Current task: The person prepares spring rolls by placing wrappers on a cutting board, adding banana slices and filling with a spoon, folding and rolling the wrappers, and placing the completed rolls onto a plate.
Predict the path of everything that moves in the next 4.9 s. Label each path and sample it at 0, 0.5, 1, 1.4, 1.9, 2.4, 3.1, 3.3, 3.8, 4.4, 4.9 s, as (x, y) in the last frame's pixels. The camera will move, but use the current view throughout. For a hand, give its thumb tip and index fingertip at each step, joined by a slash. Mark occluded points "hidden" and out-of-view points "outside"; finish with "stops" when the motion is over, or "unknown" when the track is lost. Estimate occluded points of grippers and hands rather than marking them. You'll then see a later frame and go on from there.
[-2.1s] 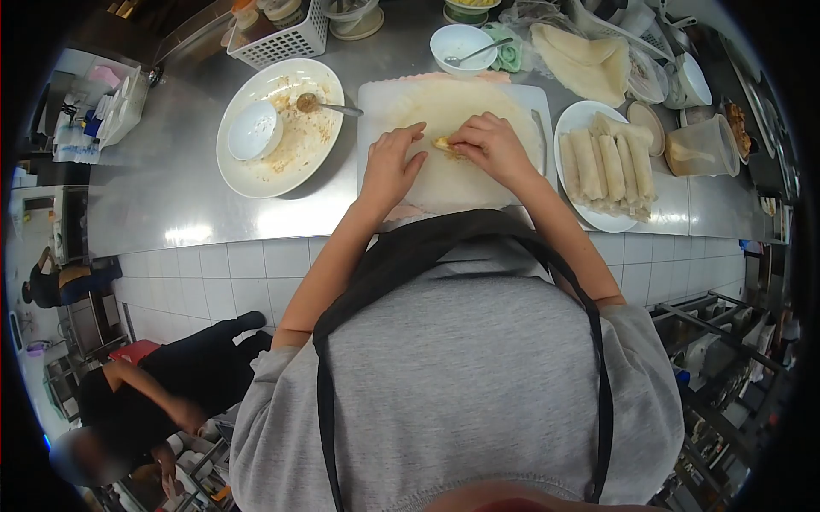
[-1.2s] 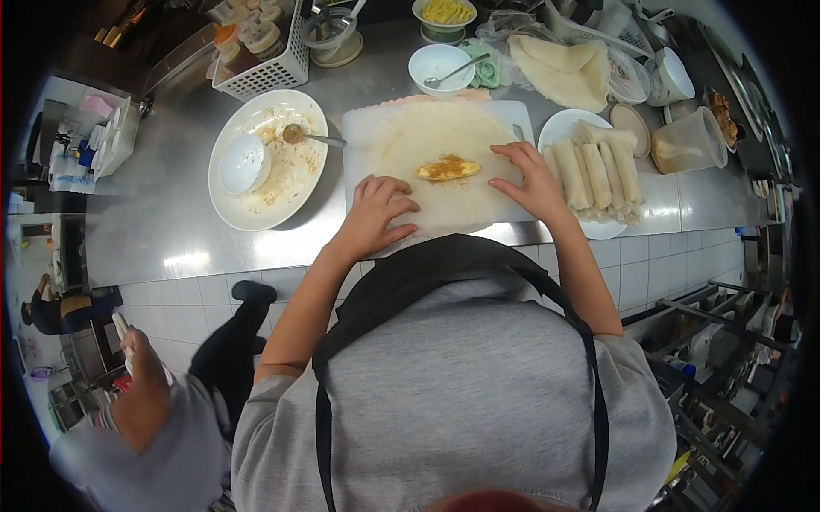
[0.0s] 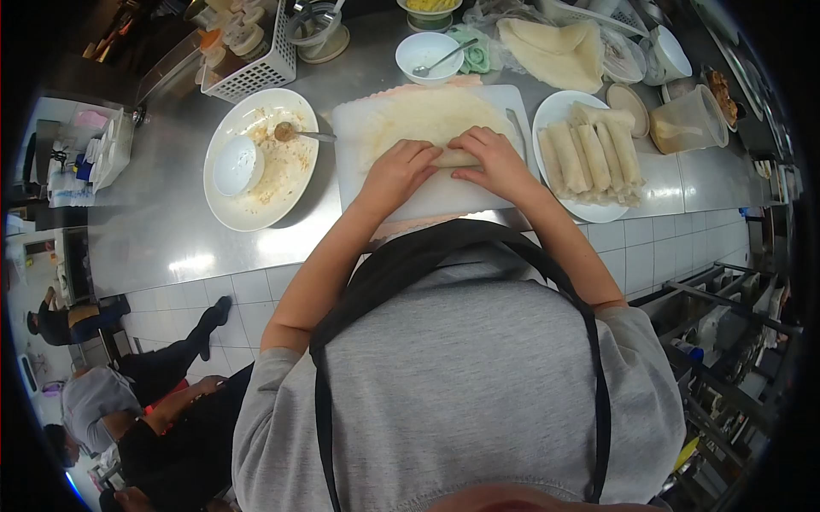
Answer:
spring roll wrapper: (436, 138) (439, 132) (450, 122) (446, 139) (424, 144) (422, 149) (448, 150) (447, 150) (441, 149) stops
left hand: (433, 171)/(441, 153) (429, 139)/(430, 130) (441, 150)/(444, 134) (442, 167)/(444, 150) (399, 165)/(382, 141) (385, 160)/(373, 157) (435, 169)/(437, 152) (436, 170)/(444, 157) (436, 167)/(438, 155) (428, 178)/(434, 156) (427, 174)/(432, 157)
right hand: (458, 175)/(453, 149) (458, 144)/(457, 133) (497, 137)/(502, 111) (470, 151)/(481, 118) (468, 170)/(449, 157) (460, 170)/(439, 162) (460, 182)/(455, 160) (454, 178)/(456, 152) (456, 174)/(452, 154) stops

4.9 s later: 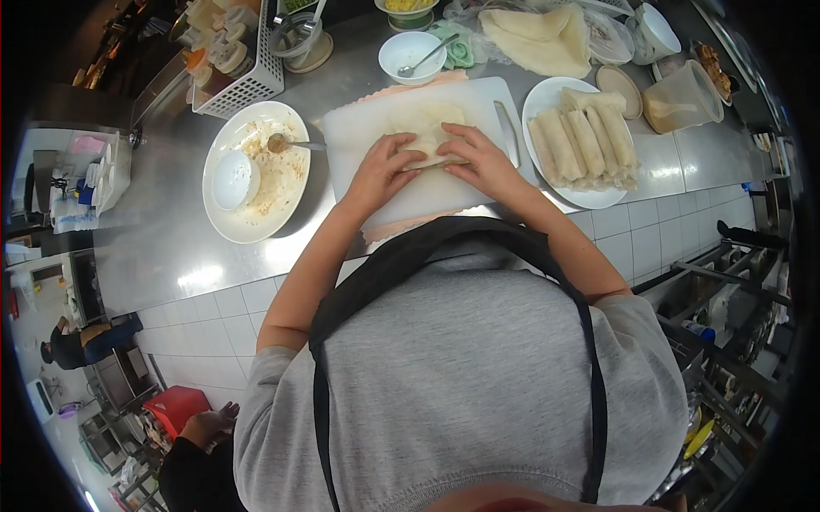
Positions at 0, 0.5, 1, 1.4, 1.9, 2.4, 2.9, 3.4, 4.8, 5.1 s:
left hand: (418, 174)/(421, 156) (414, 164)/(417, 146) (414, 132)/(411, 132) (419, 143)/(417, 128) (418, 145)/(413, 126) (419, 153)/(414, 134) (417, 155)/(411, 135) (413, 157)/(402, 141) stops
right hand: (450, 170)/(444, 152) (450, 163)/(446, 145) (442, 143)/(442, 129) (443, 153)/(431, 126) (447, 146)/(439, 127) (429, 81)/(424, 71) (436, 54)/(431, 59) (443, 49)/(437, 50) (394, 126)/(382, 125) (455, 131)/(444, 125)

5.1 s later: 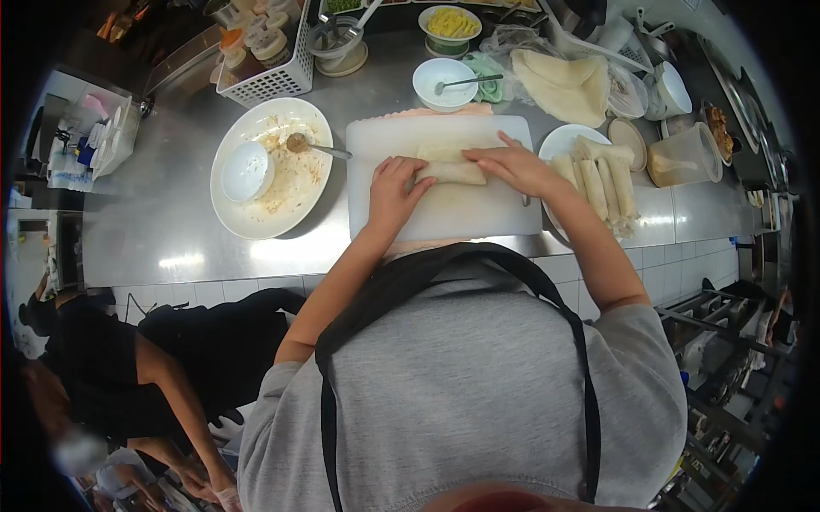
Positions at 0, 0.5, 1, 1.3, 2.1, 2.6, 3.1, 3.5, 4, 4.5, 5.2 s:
spring roll wrapper: (447, 170) (444, 175) (449, 171) (447, 173) (451, 166) (452, 145) (457, 181) (451, 168) (611, 184) (608, 179) (622, 182)
left hand: (434, 181)/(424, 167) (434, 180)/(424, 167) (435, 181)/(425, 168) (433, 183)/(427, 166) (431, 170)/(426, 159) (439, 155)/(443, 138) (440, 189)/(442, 172) (444, 157)/(445, 140) (416, 185)/(413, 164) (415, 190)/(416, 172) (329, 208)/(328, 191)
right hand: (479, 164)/(466, 156) (430, 166)/(416, 152) (453, 150)/(437, 139) (446, 155)/(435, 146) (474, 180)/(471, 163) (466, 158)/(463, 141) (469, 195)/(466, 181) (460, 184)/(460, 161) (604, 195)/(621, 184) (596, 186)/(614, 178) (475, 106)/(487, 100)

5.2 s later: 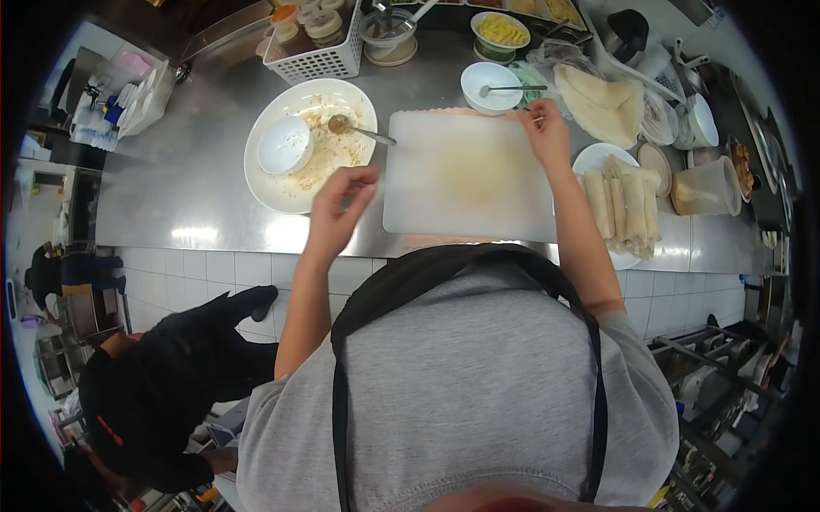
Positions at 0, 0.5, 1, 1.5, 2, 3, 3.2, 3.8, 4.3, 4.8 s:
small metal spoon: (511, 88) (511, 88) (471, 73) (463, 62) (474, 66) (386, 13) (395, 22) (371, 69) (354, 106) (396, 90)
small white water bowl: (491, 87) (491, 87) (450, 79) (437, 79) stops
left hand: (371, 190)/(373, 173) (309, 192)/(307, 182) (303, 182)/(303, 175) (307, 185)/(307, 178) (316, 188)/(314, 180) (299, 196)/(296, 189) (291, 198)/(289, 192) (303, 196)/(302, 189) (309, 192)/(308, 184) (384, 132)/(400, 138)
right hand: (519, 113)/(530, 108) (506, 91)/(514, 85) (466, 84)/(476, 81) (499, 50)/(486, 54) (476, 45)/(473, 50) (400, 28)/(393, 22) (424, 13)/(413, 13) (410, 45)/(404, 47) (376, 102)/(369, 99) (425, 104)/(419, 97)

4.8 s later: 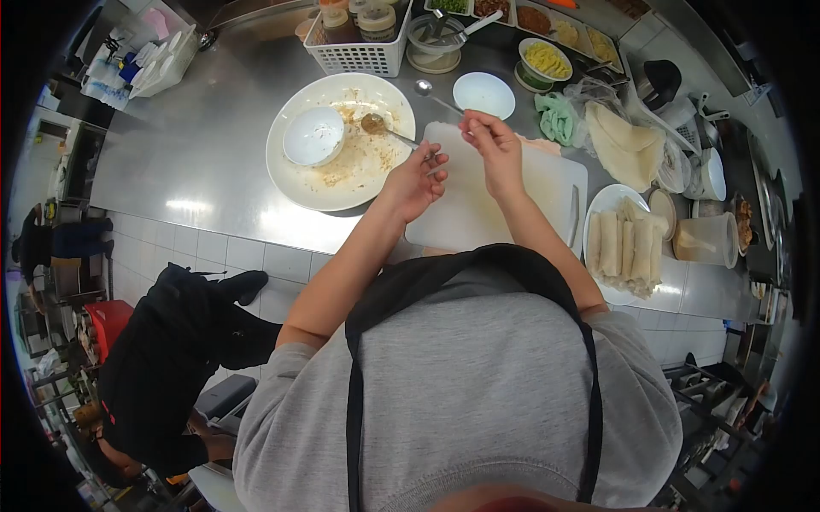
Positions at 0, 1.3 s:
small metal spoon: (441, 101) (561, 111)
sugar-coated metal spoon: (397, 136) (560, 105)
left hand: (423, 142)/(437, 150) (478, 119)/(480, 111)
right hand: (471, 123)/(465, 114) (563, 124)/(569, 121)

